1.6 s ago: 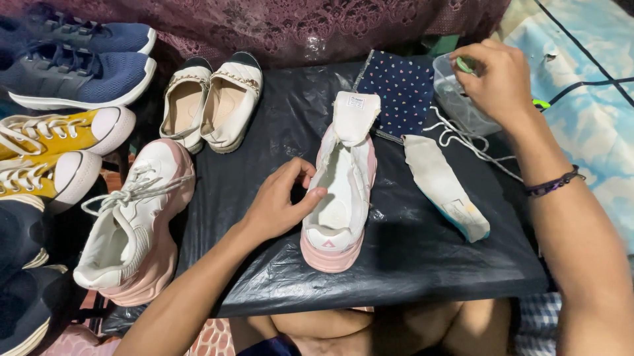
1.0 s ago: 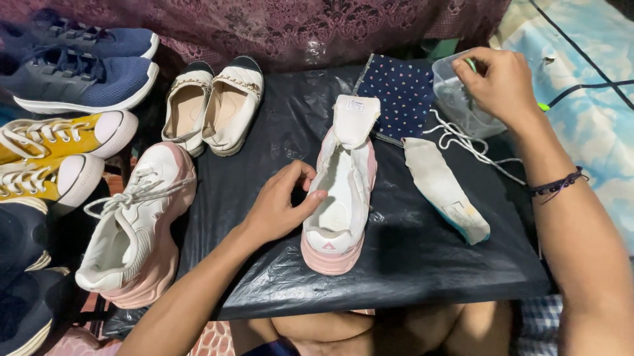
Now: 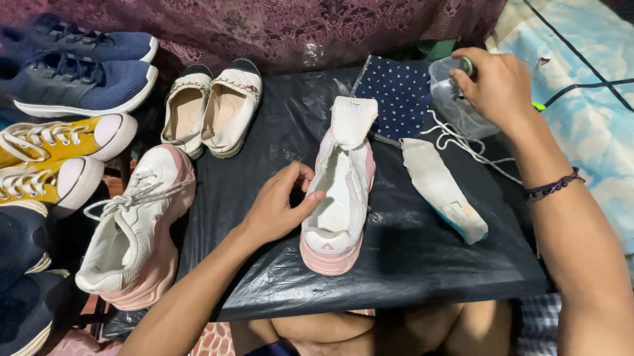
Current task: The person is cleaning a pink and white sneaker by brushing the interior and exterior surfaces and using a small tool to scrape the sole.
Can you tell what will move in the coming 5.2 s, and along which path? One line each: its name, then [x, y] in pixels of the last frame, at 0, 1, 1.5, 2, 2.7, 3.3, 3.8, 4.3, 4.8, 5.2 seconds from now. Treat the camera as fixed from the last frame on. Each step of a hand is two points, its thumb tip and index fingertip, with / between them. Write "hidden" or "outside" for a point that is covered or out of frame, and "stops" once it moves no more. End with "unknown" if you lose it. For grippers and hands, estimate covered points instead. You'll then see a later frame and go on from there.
green brush with white bristles: [465, 71] [472, 61] [470, 62] [474, 59] stops
right hand: [455, 72]/[457, 56] [466, 58]/[464, 56] [464, 59]/[461, 57] [469, 54]/[464, 54] [473, 49]/[468, 51] [481, 43]/[479, 49] [480, 42]/[477, 49] [482, 43]/[481, 46] [491, 37]/[487, 41] [489, 36]/[485, 42]

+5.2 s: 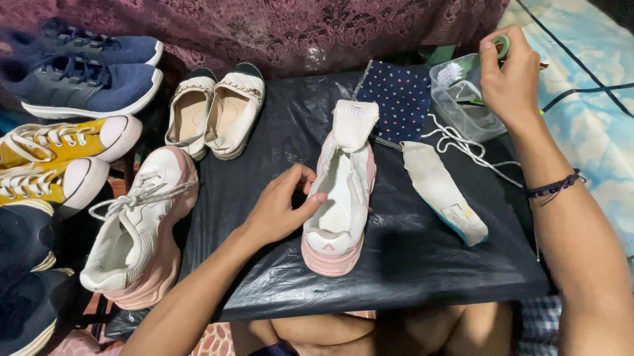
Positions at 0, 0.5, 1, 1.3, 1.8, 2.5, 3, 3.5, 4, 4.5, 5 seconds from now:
green brush with white bristles: [474, 60] [476, 59] [481, 56] [473, 61] [479, 45] [336, 199] [332, 198] [335, 177] [333, 206] [337, 201] [338, 197]
left hand: [323, 196]/[313, 189] [322, 196]/[312, 189] [323, 195]/[312, 189] [322, 196]/[312, 189] [317, 192]/[315, 168] [314, 189]/[315, 167] [307, 186]/[313, 164] stops
right hand: [488, 40]/[484, 46] [492, 40]/[487, 43] [499, 36]/[490, 40] [485, 42]/[479, 49] [520, 25]/[508, 32] [343, 214]/[336, 213] [326, 206]/[324, 197] [324, 186]/[329, 179] [321, 223]/[336, 219] [325, 233]/[334, 210] [324, 224]/[334, 204]

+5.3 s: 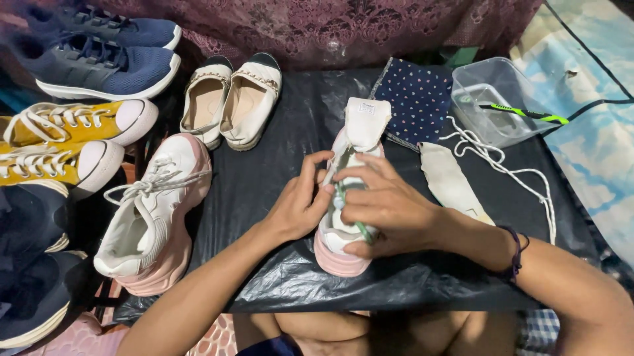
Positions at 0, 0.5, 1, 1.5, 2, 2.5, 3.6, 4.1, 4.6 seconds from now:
green brush with white bristles: [353, 214] [354, 192] [355, 195] [357, 192] [355, 179] [358, 170] [357, 182] [358, 164] [358, 167]
right hand: [344, 252]/[353, 225] [336, 221]/[354, 197] [341, 215]/[352, 204] [350, 200]/[353, 198] [345, 188]/[354, 187] [346, 173]/[348, 173] [339, 192]/[347, 191] [340, 175]/[349, 167] [350, 171]/[357, 172]

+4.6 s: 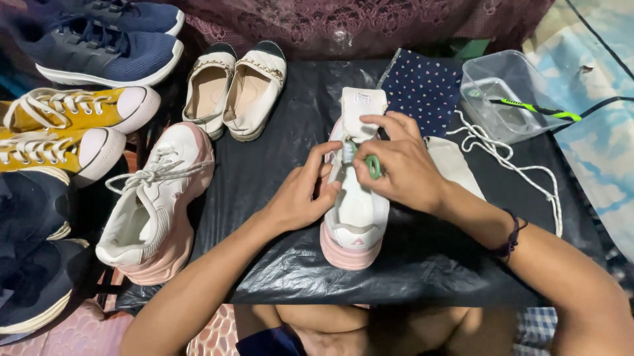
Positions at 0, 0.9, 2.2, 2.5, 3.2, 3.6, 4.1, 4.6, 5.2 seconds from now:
pink and white unlaced sneaker: [357, 187] [356, 186] [359, 187] [365, 181] [345, 141] [359, 139] [361, 144] [365, 150] [366, 145]
green brush with white bristles: [364, 159] [363, 187] [367, 170] [373, 154] [375, 138] [393, 143] [400, 152] [409, 163] [403, 158]
left hand: [336, 184]/[342, 148] [335, 180]/[343, 145] [358, 258]/[342, 193] [370, 246]/[352, 217] [322, 207]/[327, 201] [342, 221]/[339, 195] [338, 202]/[350, 166] [376, 199]/[360, 144] [384, 161]/[367, 130]
right hand: [355, 163]/[362, 165] [345, 192]/[354, 193] [367, 185]/[369, 176] [372, 163]/[377, 162] [392, 158]/[377, 150] [416, 172]/[397, 150] [409, 172]/[399, 155] [409, 174]/[396, 159] [409, 172]/[405, 161]

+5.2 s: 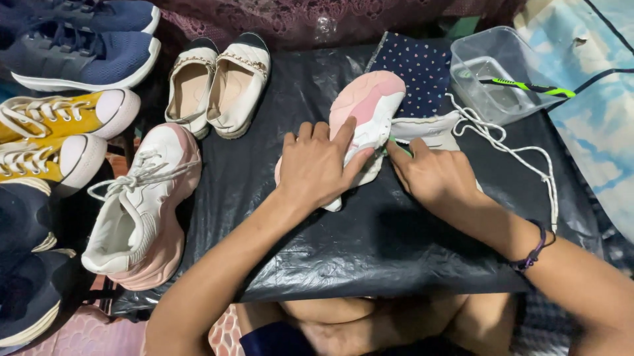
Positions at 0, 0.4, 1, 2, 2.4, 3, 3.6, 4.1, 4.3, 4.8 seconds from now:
green brush with white bristles: [390, 146] [394, 135] [382, 150] [375, 170] [379, 165] [378, 153] [379, 142] [382, 159] [392, 160] [388, 162]
left hand: [369, 151]/[351, 120] [366, 148]/[352, 121] [365, 146]/[352, 121] [364, 145]/[350, 121] [367, 151]/[354, 123] [364, 150]/[354, 122] [367, 146]/[350, 120] [367, 145]/[345, 117] [362, 141]/[342, 116] [362, 140]/[342, 115]
right hand: [397, 160]/[393, 149] [391, 160]/[393, 155] [388, 163]/[397, 167] [386, 175]/[395, 181] [392, 173]/[397, 178] [382, 168]/[386, 168] [387, 160]/[392, 158] [387, 172]/[384, 158] [387, 164]/[377, 153] [375, 167]/[371, 156]

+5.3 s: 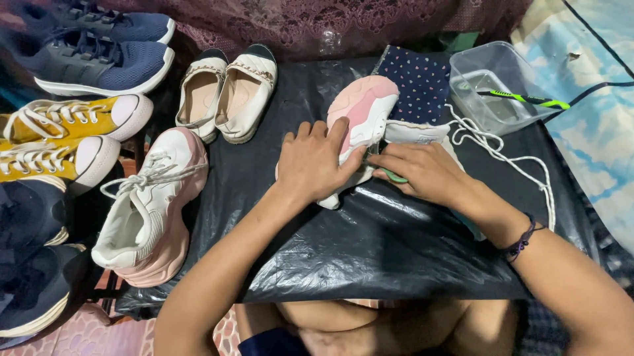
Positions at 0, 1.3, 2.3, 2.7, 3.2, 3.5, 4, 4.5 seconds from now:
right hand: [375, 172]/[372, 165] [371, 178]/[367, 173] [377, 166]/[375, 161] [371, 179]/[370, 171] [370, 178]/[370, 172] [371, 177]/[369, 172] [370, 183]/[368, 179] [385, 174]/[378, 161]

